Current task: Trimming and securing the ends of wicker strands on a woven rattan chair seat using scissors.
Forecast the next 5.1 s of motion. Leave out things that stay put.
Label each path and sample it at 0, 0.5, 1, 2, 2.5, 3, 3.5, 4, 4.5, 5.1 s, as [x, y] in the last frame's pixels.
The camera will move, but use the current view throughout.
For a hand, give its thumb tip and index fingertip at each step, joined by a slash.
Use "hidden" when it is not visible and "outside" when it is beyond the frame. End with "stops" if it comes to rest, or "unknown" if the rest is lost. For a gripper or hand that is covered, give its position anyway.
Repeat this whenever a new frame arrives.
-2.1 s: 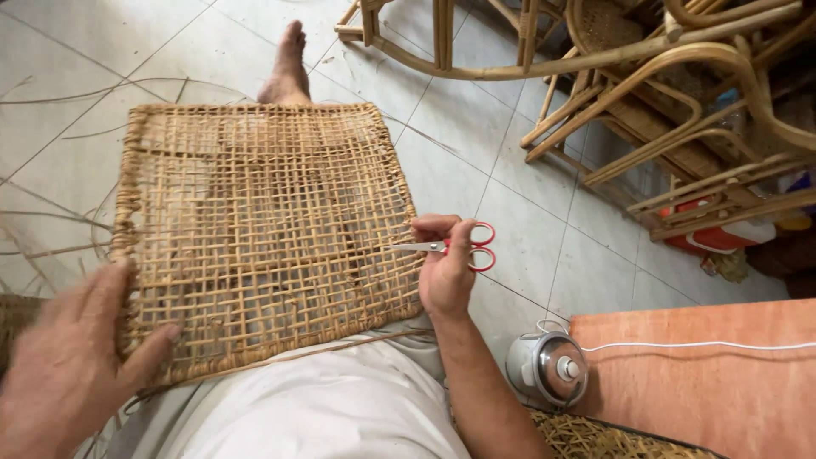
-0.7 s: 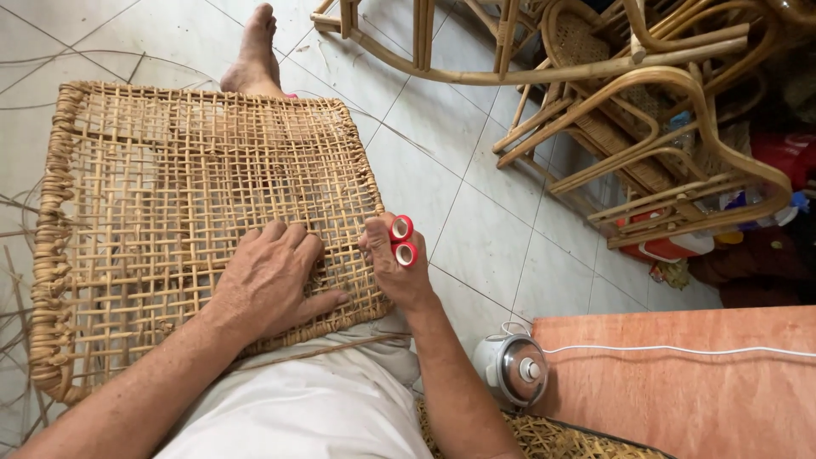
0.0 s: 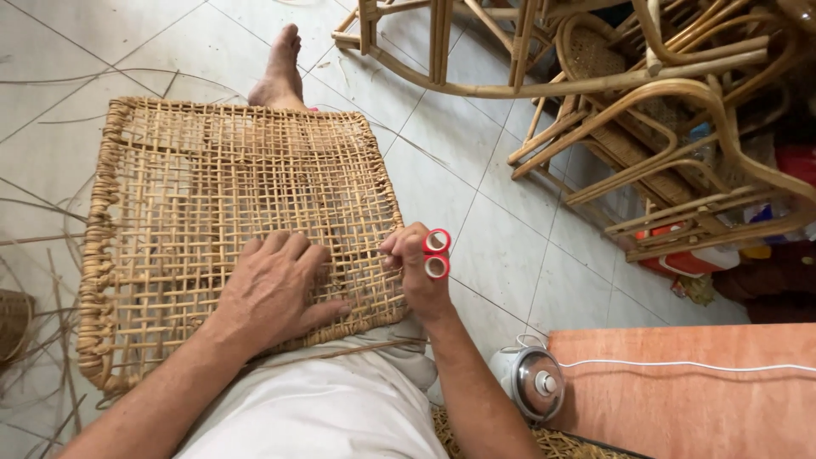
red-handled scissors: [427, 254] [370, 261] [366, 264] [342, 266] [318, 265] [320, 267] [297, 268] [281, 272] [309, 258] [254, 273]
woven rattan chair seat: [245, 232] [243, 229] [245, 229] [256, 225] [256, 223] [257, 224] [268, 223] [268, 226] [273, 228] [283, 224]
left hand: [344, 310]/[316, 267] [315, 310]/[289, 273] [319, 307]/[286, 275] [275, 315]/[250, 276] [275, 308]/[252, 275] [276, 313]/[251, 278] [248, 336]/[214, 280] [252, 336]/[213, 286] [212, 328]/[159, 265] [207, 333]/[168, 281]
right hand: [410, 233]/[390, 253] [343, 240]/[338, 264] [333, 246]/[329, 264] [306, 248]/[300, 267] [280, 251]/[286, 276] [285, 251]/[287, 277] [254, 252]/[256, 273] [238, 263]/[247, 285] [268, 241]/[266, 265] [207, 264]/[214, 283]

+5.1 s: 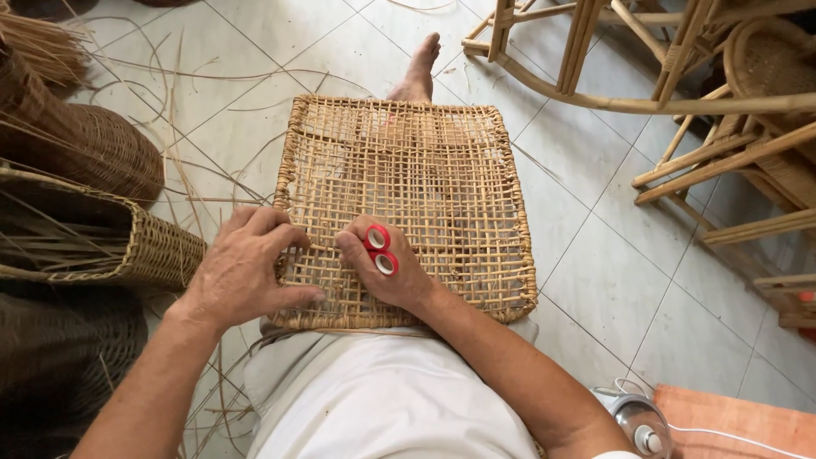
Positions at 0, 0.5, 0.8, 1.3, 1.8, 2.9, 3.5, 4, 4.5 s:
red-handled scissors: [376, 251] [371, 256] [383, 244] [352, 252] [346, 256] [565, 251] [522, 247] [522, 252] [566, 238]
woven rattan chair seat: [403, 210] [404, 212] [405, 211] [404, 212] [398, 212] [360, 213] stops
left hand: [329, 298]/[304, 247] [327, 298]/[300, 257] [321, 290]/[290, 244] [324, 288]/[294, 251] [320, 292]/[291, 257] [400, 297]/[401, 247] [449, 296]/[416, 251] stops
right hand: [341, 236]/[342, 255] [335, 245]/[341, 261] [346, 229]/[342, 242] [311, 241]/[315, 254] [310, 248]/[316, 263] [573, 232]/[532, 235] [502, 223]/[490, 247] [499, 223]/[488, 255] [568, 209]/[536, 236]

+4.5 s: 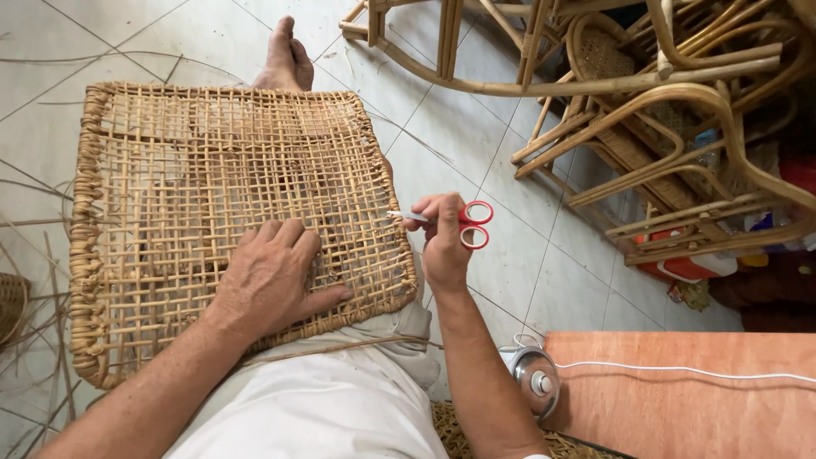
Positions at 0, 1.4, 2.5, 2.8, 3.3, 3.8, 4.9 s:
red-handled scissors: [453, 222] [402, 232] [337, 241] [336, 245] [387, 230] [303, 251] [298, 246]
woven rattan chair seat: [240, 217] [247, 222] [259, 216] [259, 218] [257, 212] [274, 216] [284, 219]
left hand: [347, 294]/[307, 257] [301, 301]/[262, 251] [288, 283]/[255, 258] [287, 285]/[254, 263] [232, 311]/[190, 260] [231, 307]/[187, 257] [192, 284]/[140, 242]
right hand: [451, 194]/[426, 223] [375, 212]/[368, 237] [300, 226]/[303, 250] [301, 231]/[303, 256] [368, 211]/[354, 232] [265, 238]/[266, 257] [254, 231]/[251, 252]

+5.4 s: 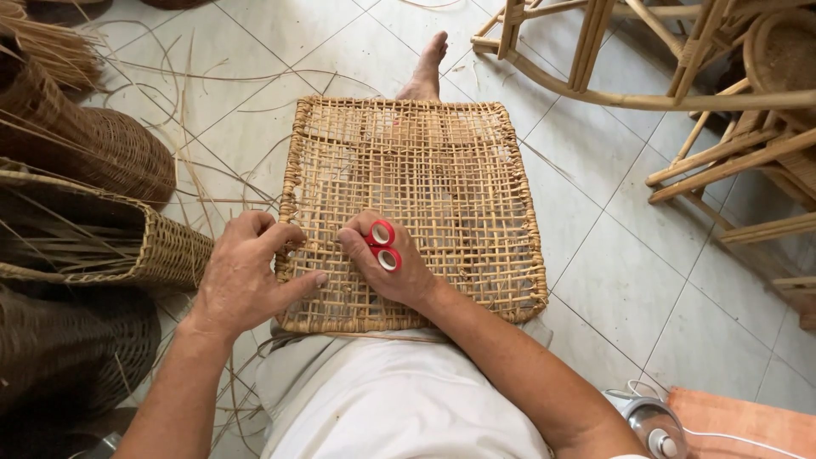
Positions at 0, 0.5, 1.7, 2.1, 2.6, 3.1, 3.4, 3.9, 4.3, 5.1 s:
red-handled scissors: [379, 246] [381, 245] [525, 232] [507, 234] [513, 234] [462, 235] [451, 235] [450, 240] [462, 229] [416, 232]
woven rattan chair seat: [409, 212] [408, 219] [368, 214] [371, 211] [370, 212] [382, 213] [381, 213] [383, 216] [385, 218] [395, 214]
left hand: [326, 276]/[299, 245] [320, 283]/[301, 245] [445, 278]/[412, 241] [442, 280]/[411, 243] [441, 284]/[412, 245] [408, 279]/[379, 237] [408, 276]/[378, 238] [404, 276]/[376, 242] [382, 282]/[358, 233] [378, 281]/[346, 242]
right hand: [344, 235]/[347, 247] [350, 237]/[354, 250] [507, 204]/[492, 225] [483, 214]/[482, 239] [490, 212]/[484, 237] [432, 210]/[428, 232] [420, 214]/[422, 238] [417, 216]/[422, 243] [433, 206]/[427, 230] [385, 216]/[392, 240]

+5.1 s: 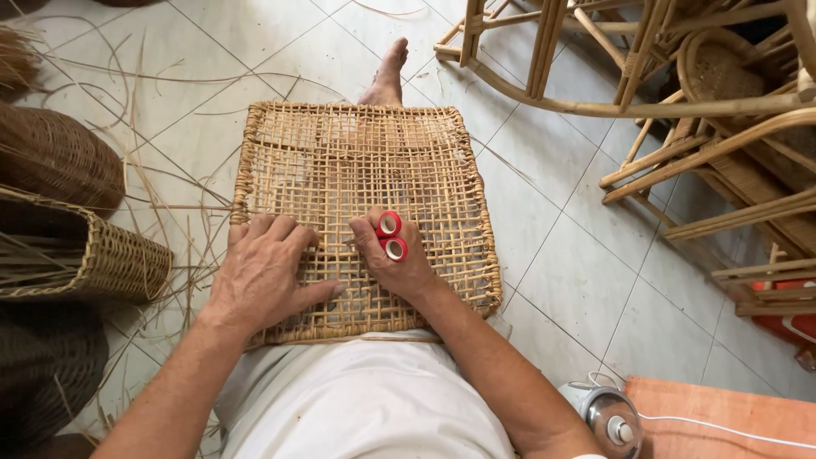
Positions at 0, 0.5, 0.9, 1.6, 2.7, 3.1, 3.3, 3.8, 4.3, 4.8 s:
red-handled scissors: [384, 237] [397, 236] [358, 235] [387, 223] [521, 219] [501, 229] [497, 230] [491, 232] [490, 235] [446, 229]
woven rattan chair seat: [362, 219] [370, 223] [374, 219] [370, 218] [341, 221] [338, 223] [340, 223] [336, 220] [337, 222] [345, 217]
left hand: [346, 287]/[312, 249] [316, 278]/[281, 225] [307, 276]/[276, 238] [307, 284]/[282, 236] [376, 270]/[361, 235] [406, 267]/[395, 242] [415, 265]/[403, 242] [413, 265]/[400, 241] [413, 265]/[398, 242] [386, 268]/[361, 232]
right hand: [352, 221]/[359, 246] [365, 212]/[364, 236] [322, 218]/[326, 239] [361, 208]/[362, 228] [524, 191]/[491, 213] [495, 204]/[472, 227] [487, 206]/[469, 230] [473, 206]/[462, 233] [470, 207]/[461, 235] [424, 206]/[418, 227]

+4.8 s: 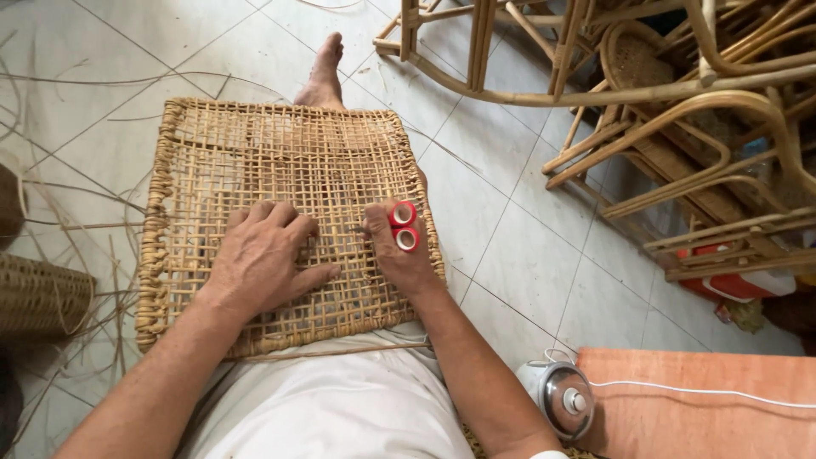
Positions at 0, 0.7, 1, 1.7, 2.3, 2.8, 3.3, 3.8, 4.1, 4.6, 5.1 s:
red-handled scissors: [394, 227] [373, 231] [372, 233] [360, 226] [345, 230] [361, 220] [313, 228] [310, 233] [311, 235] [323, 224] [280, 235]
woven rattan chair seat: [289, 222] [289, 225] [288, 226] [300, 227] [299, 226] [310, 225] [312, 224] [315, 224] [315, 225] [322, 221] [323, 222]
left hand: [336, 271]/[308, 236] [334, 268]/[311, 241] [330, 267]/[309, 243] [305, 274]/[280, 239] [310, 271]/[281, 245] [264, 286]/[236, 240] [264, 275]/[239, 237] [272, 277]/[235, 247] [270, 276]/[234, 248] [217, 271]/[182, 236] [222, 274]/[202, 244]
right hand: [370, 205]/[366, 226] [343, 214]/[349, 237] [341, 215]/[347, 239] [332, 206]/[333, 230] [310, 214]/[318, 237] [330, 198]/[328, 222] [275, 212]/[283, 234] [269, 221]/[281, 243] [275, 220]/[284, 242] [287, 204]/[292, 229] [238, 224]/[253, 242]

